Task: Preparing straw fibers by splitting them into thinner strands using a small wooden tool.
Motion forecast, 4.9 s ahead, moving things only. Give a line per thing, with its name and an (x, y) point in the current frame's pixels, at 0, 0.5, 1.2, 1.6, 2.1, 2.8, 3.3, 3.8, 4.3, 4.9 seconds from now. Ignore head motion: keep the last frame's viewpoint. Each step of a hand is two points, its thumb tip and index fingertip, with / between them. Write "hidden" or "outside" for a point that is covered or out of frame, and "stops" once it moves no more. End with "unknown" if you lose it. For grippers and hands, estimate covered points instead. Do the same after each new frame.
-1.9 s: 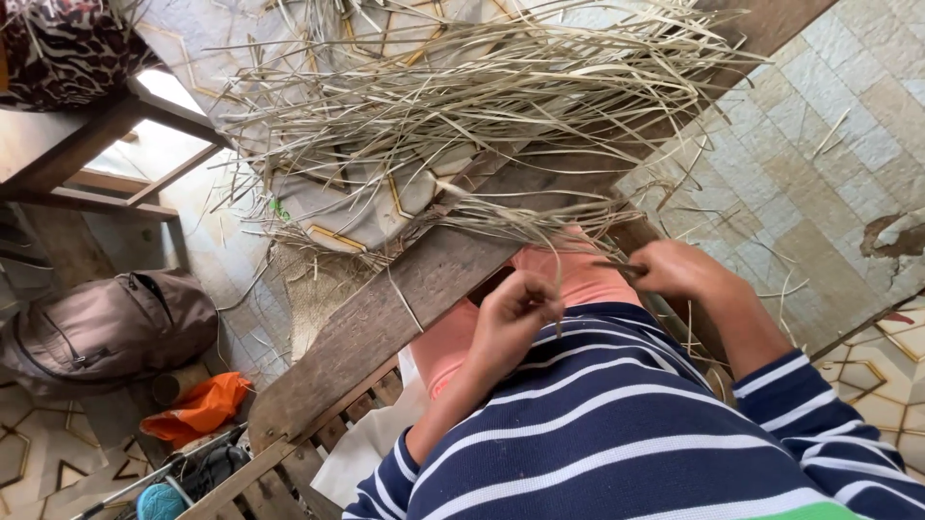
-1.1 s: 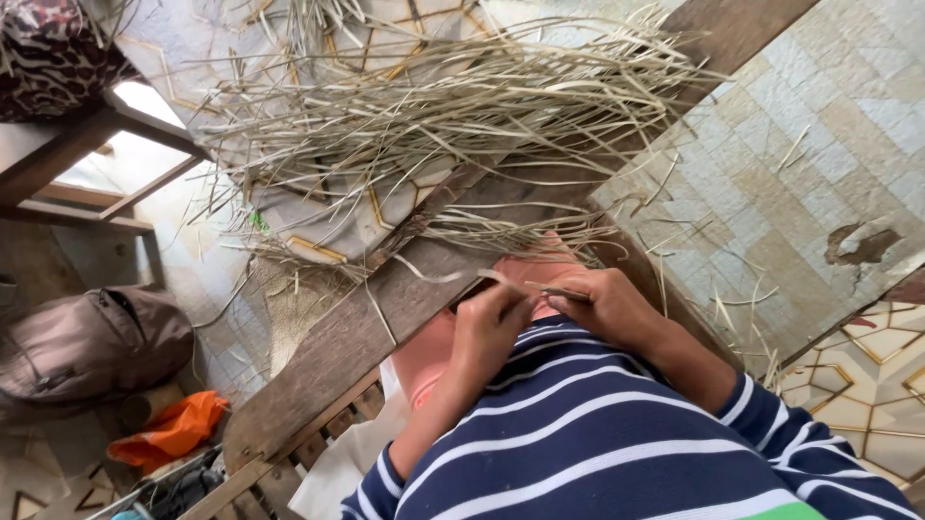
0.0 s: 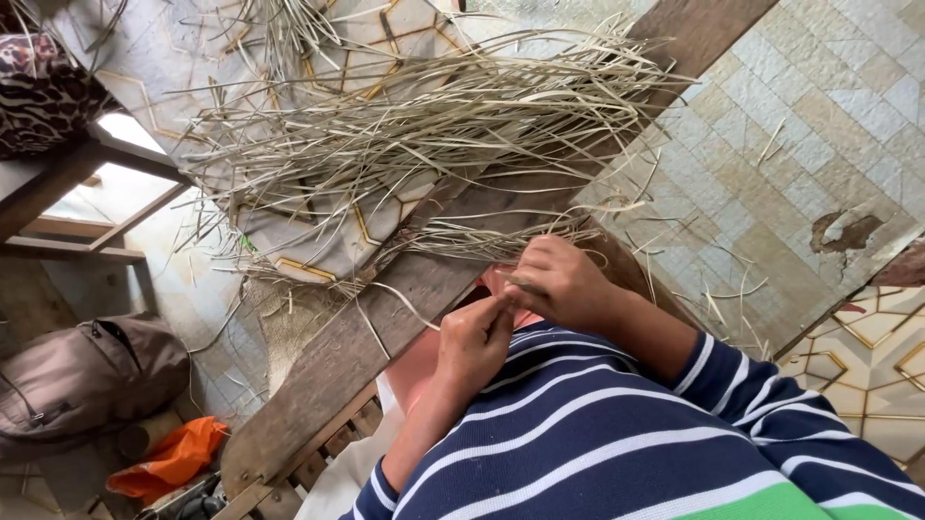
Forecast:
flat wooden tool: (532, 287) (584, 192) (516, 277) (519, 274) (530, 277) (569, 228) (626, 143) (506, 294) (589, 227) (572, 209)
long straw strand: (506, 298) (524, 301) (510, 310) (517, 309) (501, 305) (509, 307) (526, 334) (493, 321) (485, 296) (490, 310)
left hand: (509, 306)/(513, 314) (521, 314)/(523, 323) (495, 325)/(500, 310) (499, 327)/(504, 312) (501, 308)/(492, 326) (504, 315)/(490, 347) (508, 359)/(502, 376) (491, 340)/(499, 329) (475, 314)/(468, 330) (482, 319)/(475, 342)
right hand: (505, 293)/(513, 284) (557, 191)/(583, 201) (483, 277)/(509, 283) (499, 285)/(521, 285) (494, 294)/(501, 278) (553, 215)/(531, 233) (607, 132)/(621, 109) (474, 298)/(511, 297) (559, 201)/(559, 232) (547, 219)/(575, 222)

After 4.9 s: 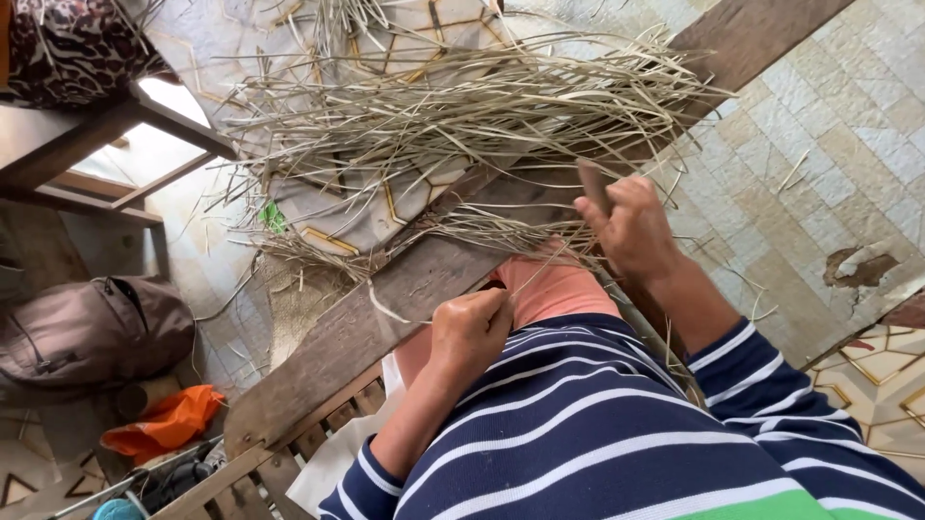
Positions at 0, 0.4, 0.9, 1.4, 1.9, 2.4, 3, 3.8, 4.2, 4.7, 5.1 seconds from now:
flat wooden tool: (603, 204) (545, 252) (560, 277) (610, 214) (640, 160) (560, 241) (872, 189) (546, 256) (596, 217) (696, 195) (734, 230)
long straw strand: (513, 293) (526, 294) (528, 297) (529, 296) (533, 308) (510, 281) (678, 234) (528, 261) (555, 278) (519, 245) (439, 248)
left hand: (506, 300)/(497, 322) (523, 304)/(512, 327) (524, 314)/(531, 302) (521, 306)/(509, 327) (515, 323)/(501, 353) (488, 285)/(494, 267) (503, 310)/(510, 304) (537, 277)/(526, 283) (544, 304)/(530, 313) (369, 299)/(370, 309) (165, 280)/(171, 269)
right hand: (578, 210)/(603, 217) (517, 256)/(544, 256) (519, 272)/(559, 289) (587, 197)/(571, 217) (612, 149)/(631, 173) (517, 243)/(523, 244) outside (526, 255)/(543, 265) (578, 222)/(579, 229) (698, 176)/(678, 198) (738, 207)/(720, 223)

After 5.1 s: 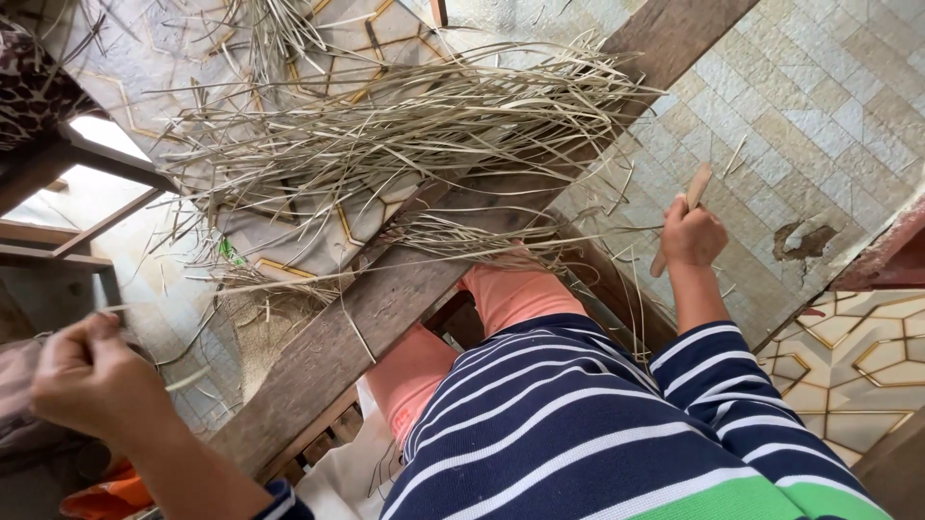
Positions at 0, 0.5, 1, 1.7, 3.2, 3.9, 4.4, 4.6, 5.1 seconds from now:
flat wooden tool: (682, 220) (649, 197) (518, 216) (514, 234) (495, 272) (537, 199) (503, 197) (512, 233) (538, 217)
long straw strand: (397, 266) (528, 263) (491, 288) (488, 281) (480, 291) (462, 295) (447, 311) (425, 309) (461, 311)
left hand: (105, 330)/(111, 318) (479, 296)/(482, 289) (482, 315)/(475, 328) (474, 302)/(469, 304) (495, 306)/(480, 324) (446, 332)/(443, 346) (424, 347)/(423, 348) (397, 341)/(397, 325) (460, 317)/(461, 322)
right hand: (683, 197)/(669, 214) (641, 174)/(609, 188) (494, 224)/(511, 234) (491, 235)/(513, 256) (475, 276)/(505, 284) (515, 196)/(530, 223) (479, 210)/(501, 222) (483, 223)/(512, 242) (507, 218)/(526, 228)

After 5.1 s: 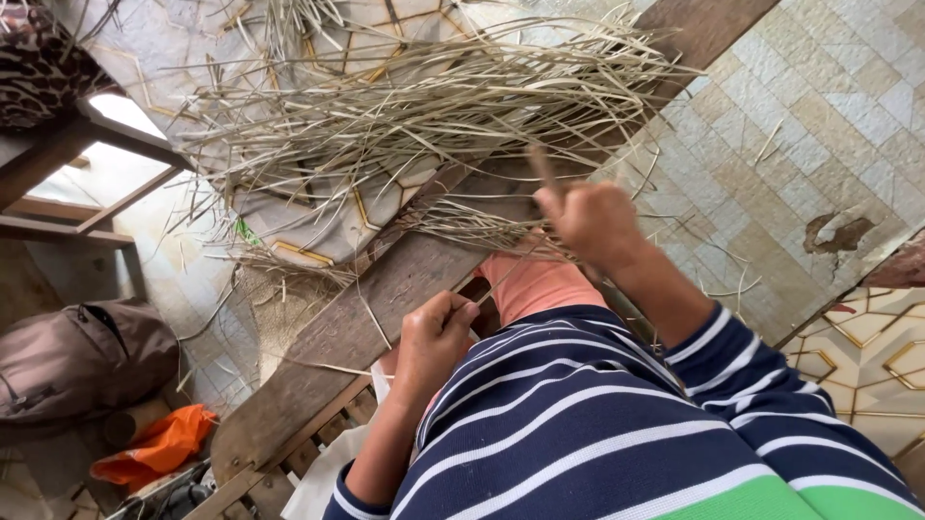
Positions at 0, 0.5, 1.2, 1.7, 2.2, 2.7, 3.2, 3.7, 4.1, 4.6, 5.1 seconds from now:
flat wooden tool: (559, 202) (618, 203) (536, 276) (611, 211) (799, 157) (603, 225) (547, 274) (650, 357) (695, 394) (701, 424) (720, 316)
long straw strand: (477, 300) (500, 284) (483, 291) (512, 276) (501, 253) (505, 255) (512, 290) hidden hidden hidden hidden
left hand: (475, 307)/(476, 312) (476, 304)/(477, 309) (479, 305)/(474, 308) (476, 302)/(476, 323) (435, 321)/(440, 309) (445, 284)/(441, 273) (487, 290)/(495, 278) (436, 258)/(447, 249) (435, 255)/(440, 254) (500, 279)/(510, 270) (480, 273)/(487, 252)
right hand: (527, 204)/(546, 214) (577, 199)/(569, 200) (523, 286)/(518, 284) (581, 227)/(577, 232) (782, 167)/(793, 154) (583, 243)/(584, 234) (519, 296)/(537, 312) unknown

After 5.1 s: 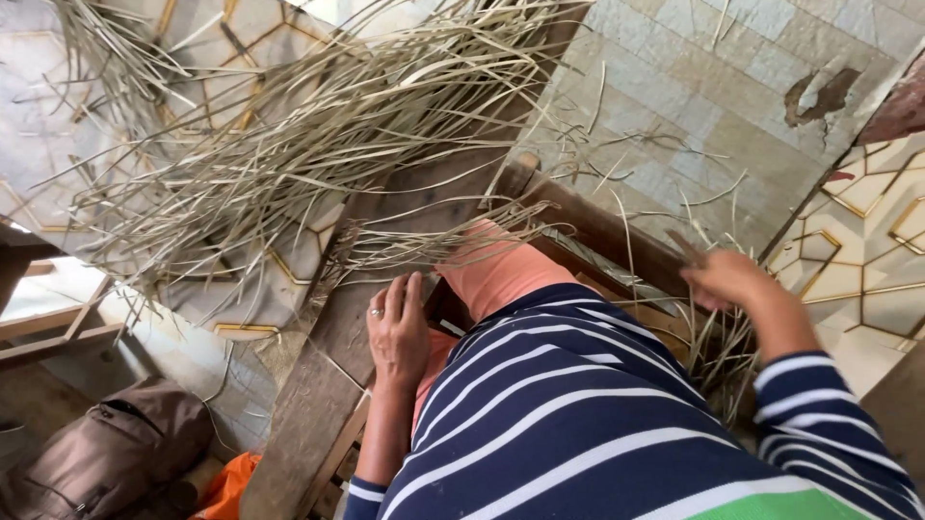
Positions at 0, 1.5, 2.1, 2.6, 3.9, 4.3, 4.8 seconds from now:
flat wooden tool: (695, 260) (552, 301) (552, 245) (490, 263) (536, 246) (582, 129) (486, 279)
long straw strand: hidden (429, 301) (481, 288) (470, 312) (485, 309) (510, 334) (476, 321)
left hand: (416, 301)/(417, 277) (500, 294)/(509, 286) (482, 293)/(478, 298) (486, 308)/(483, 316) (479, 316)/(473, 335) (493, 346)/(489, 358) (480, 329)/(472, 343)
right hand: (686, 281)/(694, 298) (551, 298)/(554, 305) (526, 239)/(511, 237) (463, 266)/(493, 264) (500, 244)/(497, 241) (555, 130)/(584, 152) (458, 282)/(489, 284)

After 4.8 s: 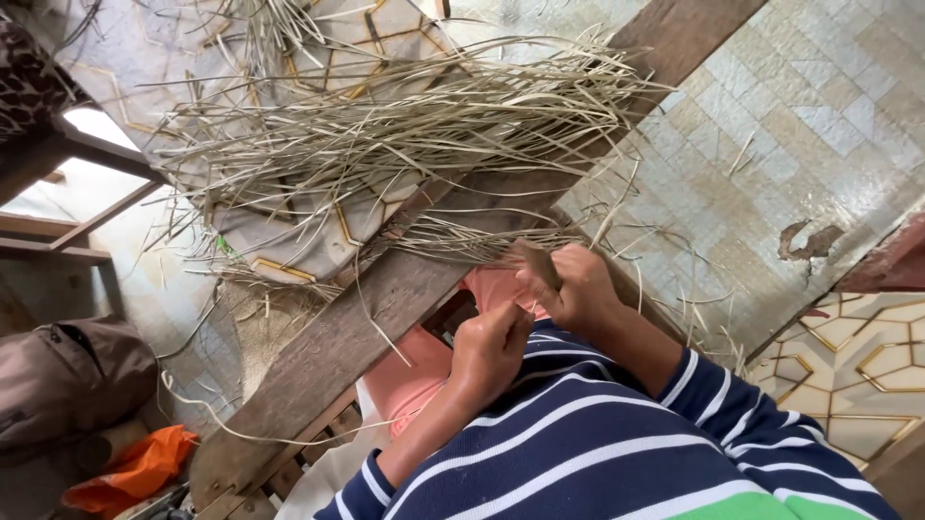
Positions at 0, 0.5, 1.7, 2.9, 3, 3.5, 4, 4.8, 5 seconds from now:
flat wooden tool: (546, 272) (547, 292) (646, 270) (586, 223) (611, 214) (522, 293) (595, 234) (529, 277) (526, 256)
long straw strand: (526, 308) (510, 294) (566, 268) (545, 291) (552, 286) (512, 307) (536, 290) (499, 300) (506, 299)
left hand: (527, 317)/(516, 329) (504, 299)/(505, 303) (522, 289)/(516, 300) (518, 323)/(516, 330) (508, 335)/(504, 342) (494, 335)/(510, 304) (480, 346)/(494, 325) (495, 309)/(483, 329) (492, 320)/(482, 343)
right hand: (523, 266)/(544, 278) (545, 302)/(539, 292) (640, 244)/(631, 249) (573, 221)/(579, 240) (595, 204)/(598, 226) (494, 287)/(506, 314) (566, 230)/(571, 252) (496, 282)/(504, 264) (504, 268)/(505, 269)

